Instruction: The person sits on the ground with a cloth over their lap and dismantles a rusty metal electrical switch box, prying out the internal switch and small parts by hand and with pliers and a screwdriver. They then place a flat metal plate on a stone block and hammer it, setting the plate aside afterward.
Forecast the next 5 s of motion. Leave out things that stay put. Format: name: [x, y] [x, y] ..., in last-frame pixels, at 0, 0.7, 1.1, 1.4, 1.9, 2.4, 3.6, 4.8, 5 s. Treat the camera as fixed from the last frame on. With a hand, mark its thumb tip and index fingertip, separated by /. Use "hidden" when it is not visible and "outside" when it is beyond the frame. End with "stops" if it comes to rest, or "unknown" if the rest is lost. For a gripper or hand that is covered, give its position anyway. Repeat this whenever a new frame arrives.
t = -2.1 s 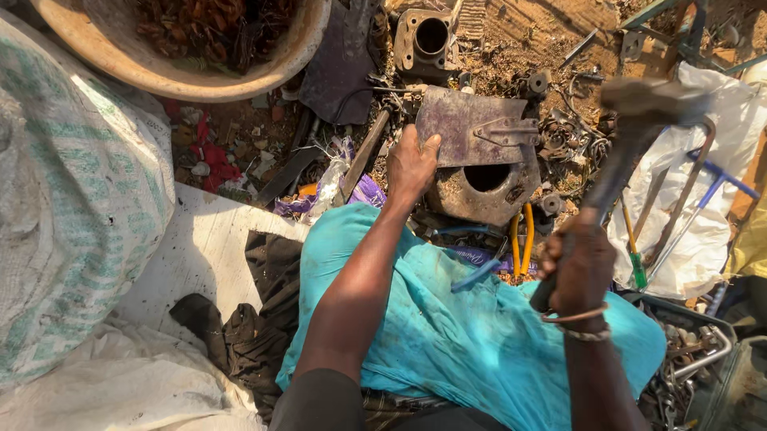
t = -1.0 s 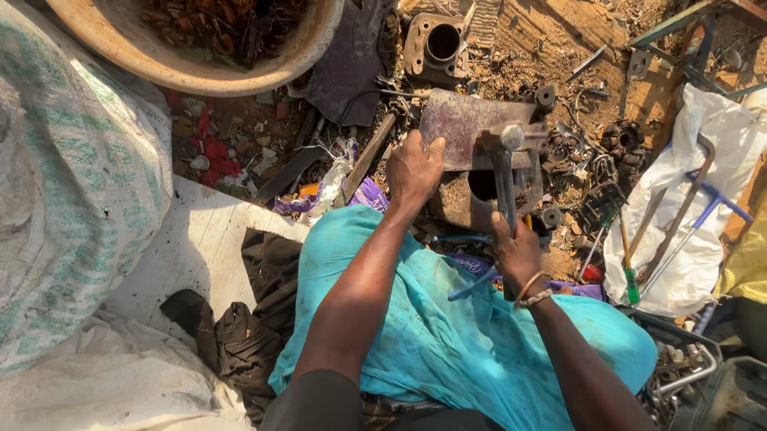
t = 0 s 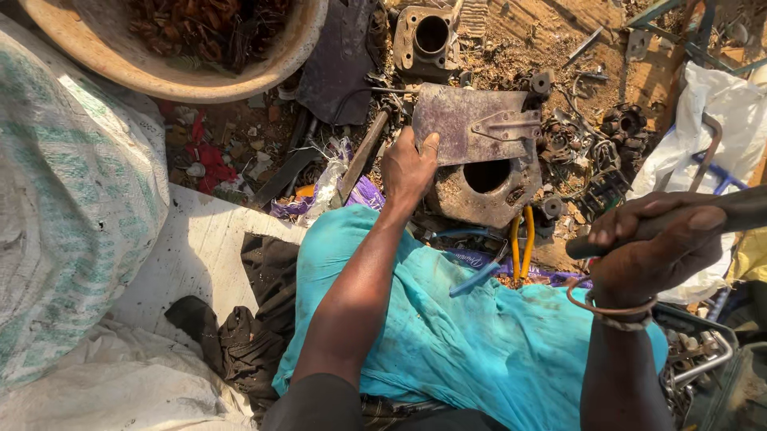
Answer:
hammer: [707, 215] [508, 253] [507, 252] [503, 256] [502, 255] [505, 254] [558, 224] [515, 176] [698, 150]
metal fan blade plate: [473, 125] [501, 98] [503, 65] stops
metal fan blade plate: [336, 69] [336, 69] [336, 69] [363, 64] [412, 121] [417, 119] [466, 138] [468, 136] [472, 134]
left hand: [437, 137]/[419, 147] [457, 97]/[442, 101] [332, 94]/[309, 96] [349, 102]/[338, 96] [376, 125]/[368, 124] [386, 123]/[376, 124] [437, 141]/[403, 135] [438, 128]/[416, 138] [436, 130]/[414, 141]
right hand: [677, 218]/[620, 223] [505, 275]/[494, 298] [503, 274]/[492, 298] [498, 276]/[486, 299] [498, 277]/[482, 299] [501, 276]/[483, 299] [555, 267]/[535, 283] [515, 208]/[510, 229] [649, 225]/[620, 236]

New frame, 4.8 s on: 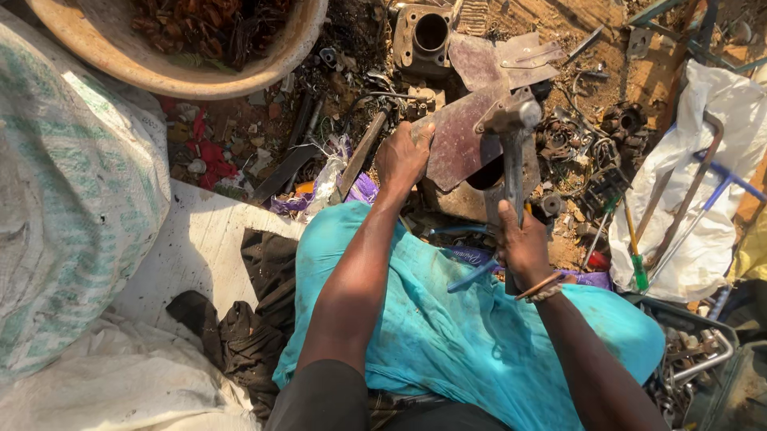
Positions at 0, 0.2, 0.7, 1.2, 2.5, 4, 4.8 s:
hammer: [513, 174] [694, 147] [530, 170] [510, 172] [571, 230] [737, 211] [576, 227]
metal fan blade plate: [467, 134] [471, 132] [470, 130] [473, 126] [457, 126] [464, 130] [477, 154]
left hand: [436, 125]/[415, 135] [434, 128]/[412, 138] [435, 127]/[415, 140] [435, 129]/[417, 143] [422, 135]/[399, 118] [433, 134]/[410, 116] [442, 142]/[425, 117]
right hand: [512, 205]/[507, 227] [644, 222]/[615, 233] [525, 216]/[520, 237] [537, 209]/[525, 220] [568, 259]/[542, 270] [752, 208]/[683, 214] [571, 251]/[551, 273]

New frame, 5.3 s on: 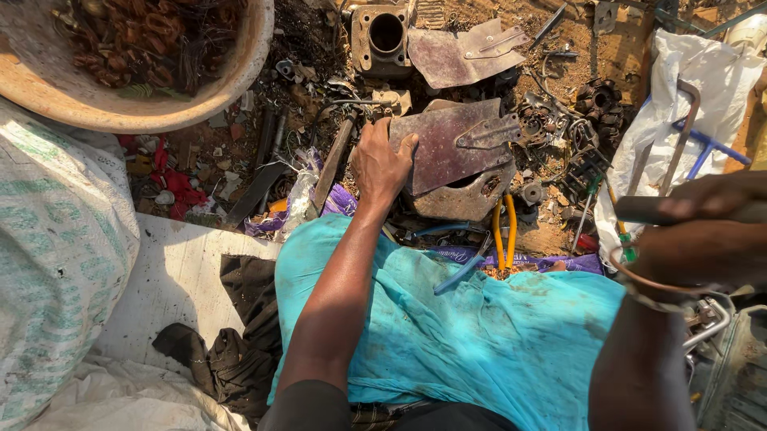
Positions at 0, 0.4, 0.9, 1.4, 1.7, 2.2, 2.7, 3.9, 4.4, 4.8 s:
hammer: [719, 212] [674, 149] [528, 178] [510, 178] [501, 251] [487, 258] [481, 257] [492, 266] [495, 259] [736, 253]
metal fan blade plate: [452, 144] [453, 144] [451, 144] [446, 146] [448, 144] [468, 53] stops
metal fan blade plate: hidden hidden hidden hidden outside outside hidden [415, 152] [435, 128] [439, 127]
left hand: [416, 140]/[389, 121] [419, 139]/[389, 125] [418, 142]/[392, 132] [415, 141]/[389, 136] [408, 136]/[390, 134] outside outside [385, 151]/[374, 134] [404, 139]/[381, 127] [410, 134]/[385, 124]
right hand: [738, 207]/[684, 205] [642, 224]/[612, 236] [531, 216]/[521, 238] [520, 203]/[513, 227] [502, 267]/[492, 291] [489, 273]/[476, 296] [482, 272]/[472, 296] [492, 282]/[477, 304] [498, 275]/[484, 297] outside/[709, 252]

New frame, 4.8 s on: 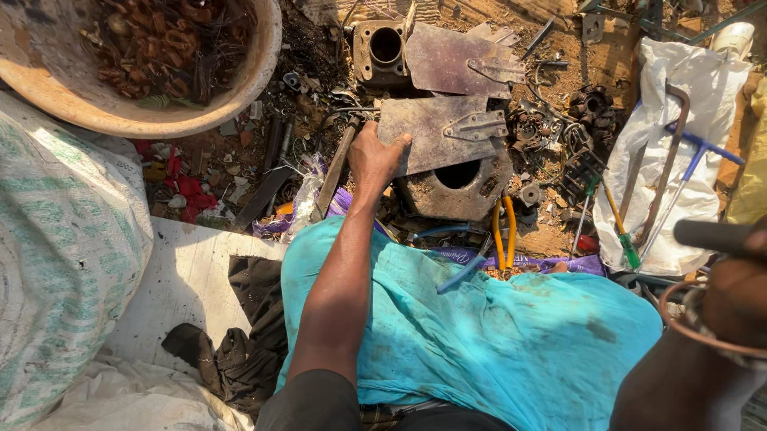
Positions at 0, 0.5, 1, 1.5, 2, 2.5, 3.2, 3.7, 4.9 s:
hammer: [725, 237] [604, 141] [510, 160] [582, 154] [669, 171] [689, 214] [708, 238] [532, 170] [519, 184]
right hand: outside/[700, 238] [601, 211]/[579, 226] [517, 184]/[508, 212] [549, 180]/[538, 196] [675, 175]/[610, 169] [677, 243]/[626, 239] [724, 227]/[677, 230] [538, 214]/[528, 235] [521, 206]/[508, 229]

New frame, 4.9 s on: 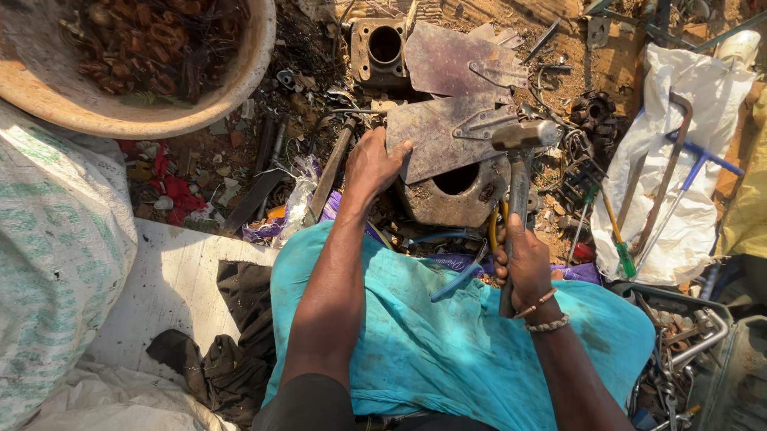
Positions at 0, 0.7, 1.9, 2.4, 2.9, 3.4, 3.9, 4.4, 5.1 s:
hammer: [518, 194] [497, 174] [520, 171] [481, 268] [481, 271] [487, 274] [483, 266] [482, 264] [479, 270]
metal fan blade plate: [446, 135] [463, 128] [462, 130] [463, 132] stops
left hand: [415, 143]/[388, 146] [435, 138]/[395, 111] [433, 139]/[402, 122] [414, 145]/[390, 129] [298, 182]/[293, 180] [286, 151]/[287, 149] [265, 203]/[233, 197] [264, 165]/[254, 183] [408, 258]/[384, 251]
right hand: [519, 217]/[505, 240] [506, 200]/[503, 215] [561, 199]/[537, 217] [486, 286]/[464, 307] [462, 333]/[485, 291] [470, 341]/[496, 304] [462, 319]/[490, 294] [462, 319]/[489, 296] [463, 324]/[488, 301]

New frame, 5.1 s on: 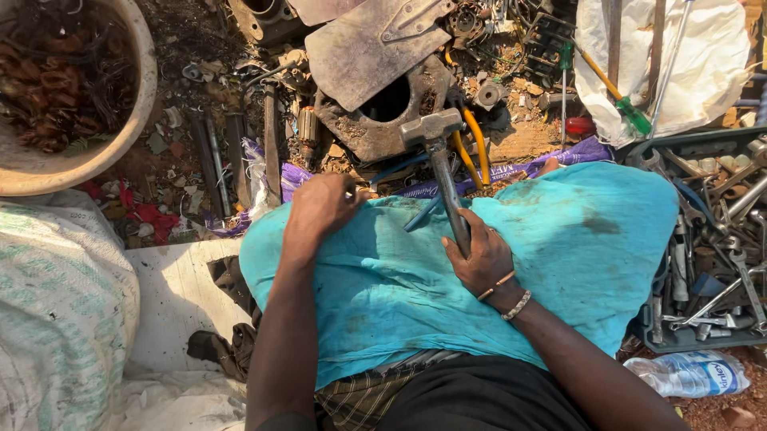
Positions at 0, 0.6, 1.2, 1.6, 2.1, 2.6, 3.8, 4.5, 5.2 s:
hammer: [446, 182] [447, 196] [447, 196] [447, 196] [447, 196] [447, 196] [454, 244] stops
blue-handled pliers: [417, 189] [420, 193] [562, 145] [667, 80] stops
short steel chisel: hidden hidden hidden hidden [556, 91] [556, 121] [306, 112] [321, 116] [302, 116]
left hand: [367, 196]/[345, 197] [359, 177]/[345, 179] [357, 176]/[340, 176] [378, 190]/[361, 191] [420, 223]/[411, 197] [401, 196]/[376, 196] [299, 89]/[315, 105] [306, 86]/[319, 103] [291, 88]/[308, 103]
right hand: [445, 242]/[462, 210] [457, 182]/[458, 175] [563, 156]/[569, 154] [563, 98]/[561, 92] [563, 90]/[568, 74] [573, 86]/[571, 83] [441, 221]/[450, 215] [532, 94]/[538, 93] [680, 24]/[689, 20]

